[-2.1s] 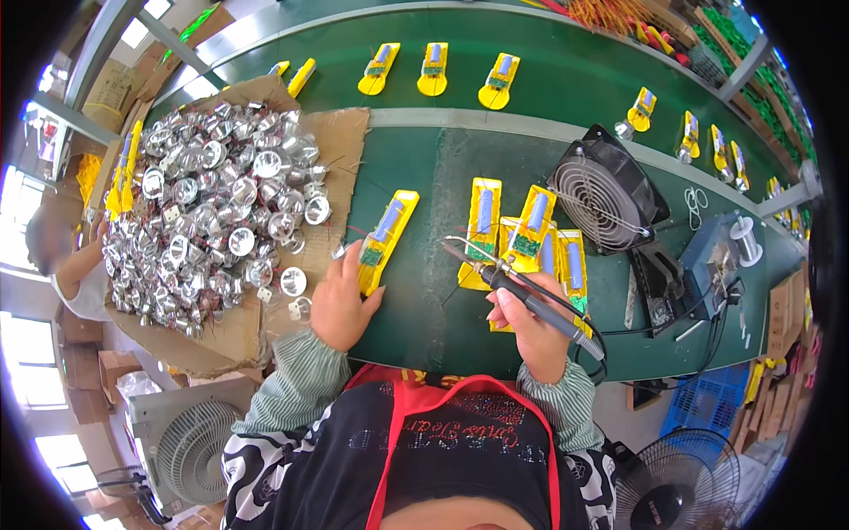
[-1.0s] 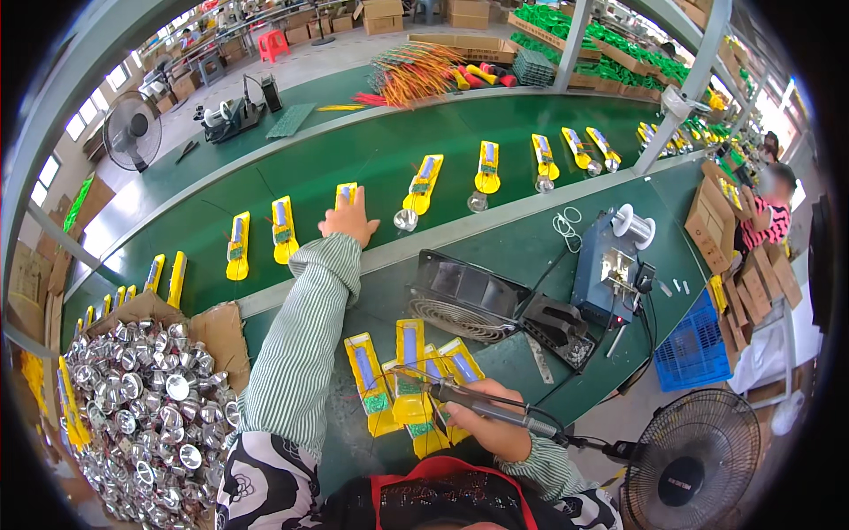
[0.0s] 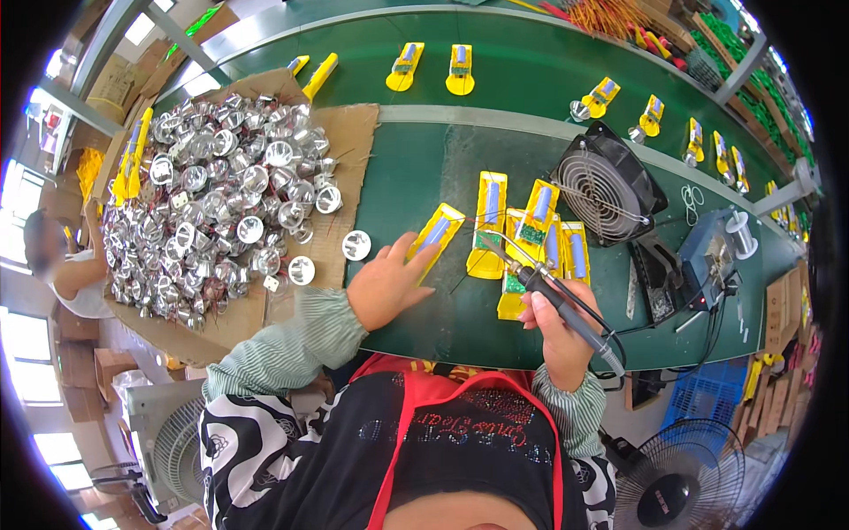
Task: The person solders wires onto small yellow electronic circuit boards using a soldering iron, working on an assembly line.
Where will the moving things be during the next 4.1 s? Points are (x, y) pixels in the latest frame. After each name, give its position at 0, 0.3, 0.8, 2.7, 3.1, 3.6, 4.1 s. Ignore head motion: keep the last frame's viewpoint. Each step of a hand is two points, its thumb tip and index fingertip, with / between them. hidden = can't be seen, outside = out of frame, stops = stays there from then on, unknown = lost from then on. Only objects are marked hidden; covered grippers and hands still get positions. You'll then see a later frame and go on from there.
grey soldering iron: (560, 307) (551, 311) (521, 319) (510, 309) stops
silver reflector cup: (356, 245) (359, 241) hidden hidden (382, 315) hidden hidden
left hand: (421, 284)/(430, 242) (361, 276)/(363, 270) (364, 266)/(366, 258) unknown
right hand: (537, 300)/(544, 285) (525, 304)/(532, 289) (492, 317)/(497, 298) (481, 308)/(484, 294) stops

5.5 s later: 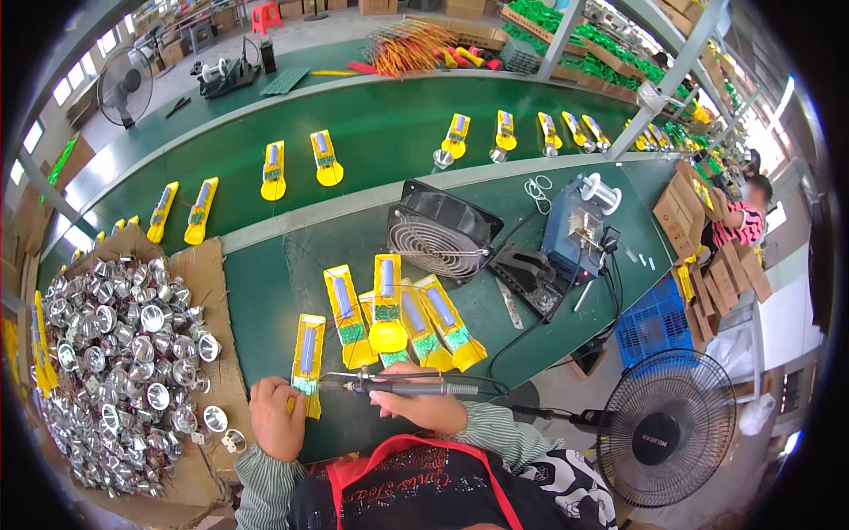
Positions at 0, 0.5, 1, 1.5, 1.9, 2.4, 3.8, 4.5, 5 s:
grey soldering iron: (409, 386) (415, 373) (442, 358) (444, 340) (444, 331) (448, 340) (442, 368) (440, 352) (417, 349)
yellow housing with circuit board: (308, 362) (299, 359) (351, 178) (423, 134) stops
yellow housing with circuit board: (325, 158) (325, 158) (337, 150) (342, 154) (352, 157) (342, 167) (264, 295) (260, 294) (257, 286)
silver reflector cup: hidden hidden (331, 228) (405, 163) stops
left hand: (298, 400)/(293, 397) (308, 409)/(286, 386) (345, 199)/(331, 187) (348, 138)/(352, 119) (335, 154)/(345, 138) (338, 153)/(349, 143) (251, 288)/(242, 285) (259, 278)/(242, 284) (259, 264)/(240, 274)
right hand: (377, 399)/(371, 388) (388, 384)/(386, 369) (404, 369)/(405, 356) (413, 347)/(416, 336) (418, 338)/(419, 328) (415, 342)/(420, 331) (415, 373)/(416, 358) (410, 355)/(413, 338) (387, 351)/(392, 322)

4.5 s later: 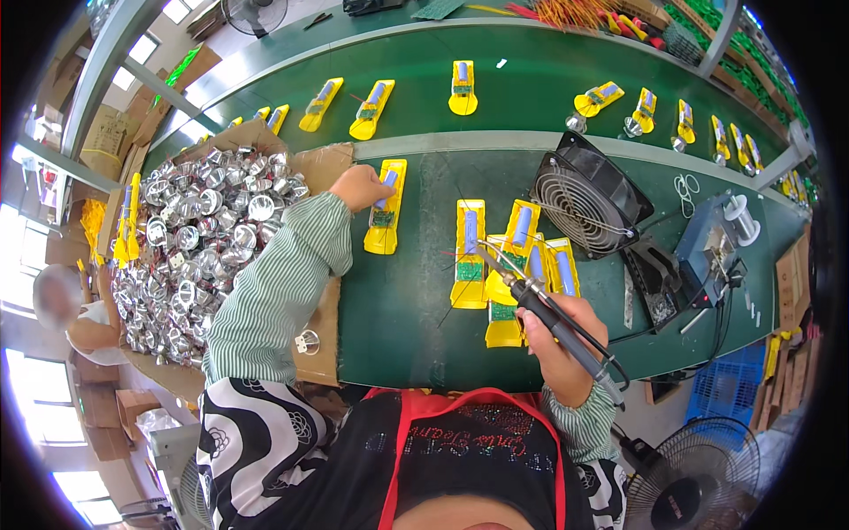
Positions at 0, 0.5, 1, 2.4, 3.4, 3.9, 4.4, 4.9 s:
grey soldering iron: (557, 327) (534, 314) (517, 302) (503, 311) (502, 313) (505, 313) (521, 319) (527, 313)
yellow housing with circuit board: (386, 207) (387, 196) (388, 195) (383, 197) (380, 204) (383, 202) (376, 196) (129, 181)
left hand: (391, 191)/(371, 193) (394, 178)/(372, 183) (399, 175)/(375, 181) (391, 178)/(372, 178) (388, 185)/(387, 164) (385, 183)/(382, 156) (384, 207)/(362, 163) (145, 183)/(128, 176)
right hand: (527, 320)/(536, 302) (504, 305)/(520, 278) (497, 304)/(510, 276) (500, 315)/(498, 288) (499, 320)/(499, 292) (497, 318)/(502, 292) (515, 322)/(522, 296) (515, 317)/(525, 293)

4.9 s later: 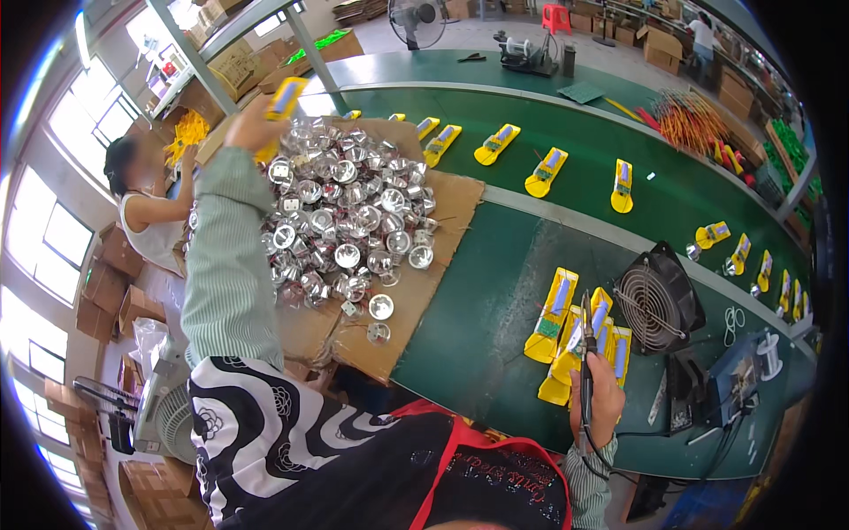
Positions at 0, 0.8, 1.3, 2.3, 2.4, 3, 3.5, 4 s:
grey soldering iron: (586, 375) (595, 359) (607, 362) (613, 371) (605, 369) (591, 367) (580, 362) (574, 376)
yellow housing with circuit board: (279, 111) (255, 137) (255, 137) (255, 137) (255, 137) hidden hidden hidden
yellow housing with circuit board: (622, 185) (622, 185) (622, 185) (496, 138) (393, 105) (247, 143) (264, 144) (264, 144)
yellow housing with circuit board: (545, 172) (545, 172) (597, 159) (484, 135) (376, 99) (240, 130) (443, 212) (485, 297)
left hand: (295, 122)/(276, 107) (464, 121)/(463, 100) (601, 178)/(586, 152) (488, 167)/(492, 117) (387, 131)/(386, 81) (244, 148)/(242, 119) (420, 244)/(430, 195) (454, 288)/(460, 264)
right hand: (574, 376)/(593, 357) (582, 365)/(604, 342) (592, 370)/(616, 347) (591, 376)/(614, 353) (589, 373)/(610, 351) (575, 371)/(595, 349) (562, 367)/(584, 344) (553, 376)/(577, 352)

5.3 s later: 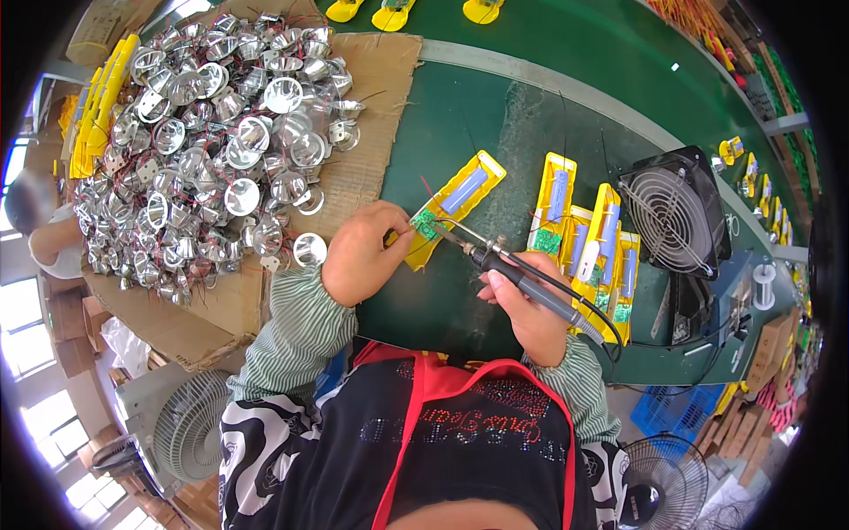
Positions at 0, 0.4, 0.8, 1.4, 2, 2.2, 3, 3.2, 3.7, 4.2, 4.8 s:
grey soldering iron: (528, 284) (528, 282) (537, 285) (540, 296) (532, 289) (531, 287) (560, 305) (575, 311) (632, 302) (632, 295) (590, 330)
yellow housing with circuit board: (451, 207) (451, 207) (451, 207) (451, 207) (451, 207) (451, 207) (454, 206) (461, 209) (606, 68) (654, 68) (654, 68)
yellow housing with circuit board: (483, 9) (483, 9) (483, 9) (483, 9) (483, 9) (483, 9) (483, 9) (483, 9) (483, 9) (550, 5) (454, 191)
silver reflector cup: hidden hidden hidden (396, 271) hidden hidden hidden hidden hidden (651, 102) (651, 102)
left hand: (407, 236)/(400, 234) (406, 238)/(399, 235) (405, 238)/(399, 235) (401, 238)/(398, 230) (410, 242)/(407, 237) (411, 242)/(407, 238) (412, 241)/(405, 235) (417, 261)/(410, 241) (582, 95)/(574, 74) (528, 37)/(540, 7) (422, 245)/(449, 197)
right hand: (495, 281)/(502, 263) (492, 276)/(498, 259) (506, 281)/(511, 266) (509, 291)/(514, 274) (501, 285)/(505, 270) (497, 283)/(501, 268) (527, 298)/(535, 282) (543, 299)/(552, 283) (611, 291)/(620, 280) (612, 282)/(623, 273) (567, 320)/(578, 299)

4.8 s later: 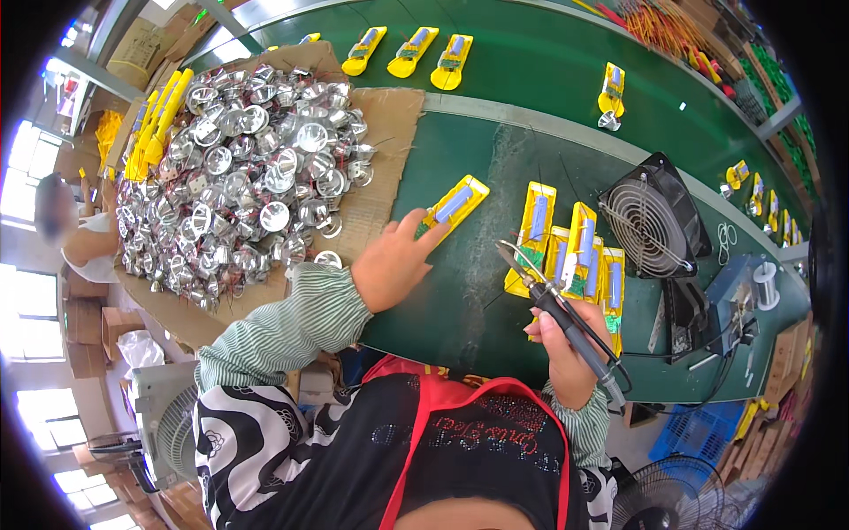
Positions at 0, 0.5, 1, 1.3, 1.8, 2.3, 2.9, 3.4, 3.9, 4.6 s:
grey soldering iron: (568, 329) (554, 333) (546, 315) (528, 299) (513, 286) (517, 287) (538, 302) (536, 303) (533, 297) (511, 284)
silver reflector cup: (312, 138) (314, 137) (358, 218) hidden hidden hidden hidden hidden (388, 269) hidden
left hand: (422, 265)/(444, 222) (345, 158)/(337, 152) (368, 186)/(367, 190) (408, 248)/(401, 250) (407, 257)/(403, 255) (408, 257)/(403, 256) (394, 270)/(401, 255) (399, 282)/(404, 268) (398, 259)/(395, 257) (411, 249)/(406, 246)
right hand: (545, 319)/(554, 302) (523, 321)/(532, 305) (512, 304)/(520, 290) (494, 291)/(500, 280) (482, 280)/(486, 272) (487, 281)/(491, 271) (505, 295)/(512, 282) (503, 293)/(509, 282) (499, 288)/(505, 276) (481, 280)/(487, 267)

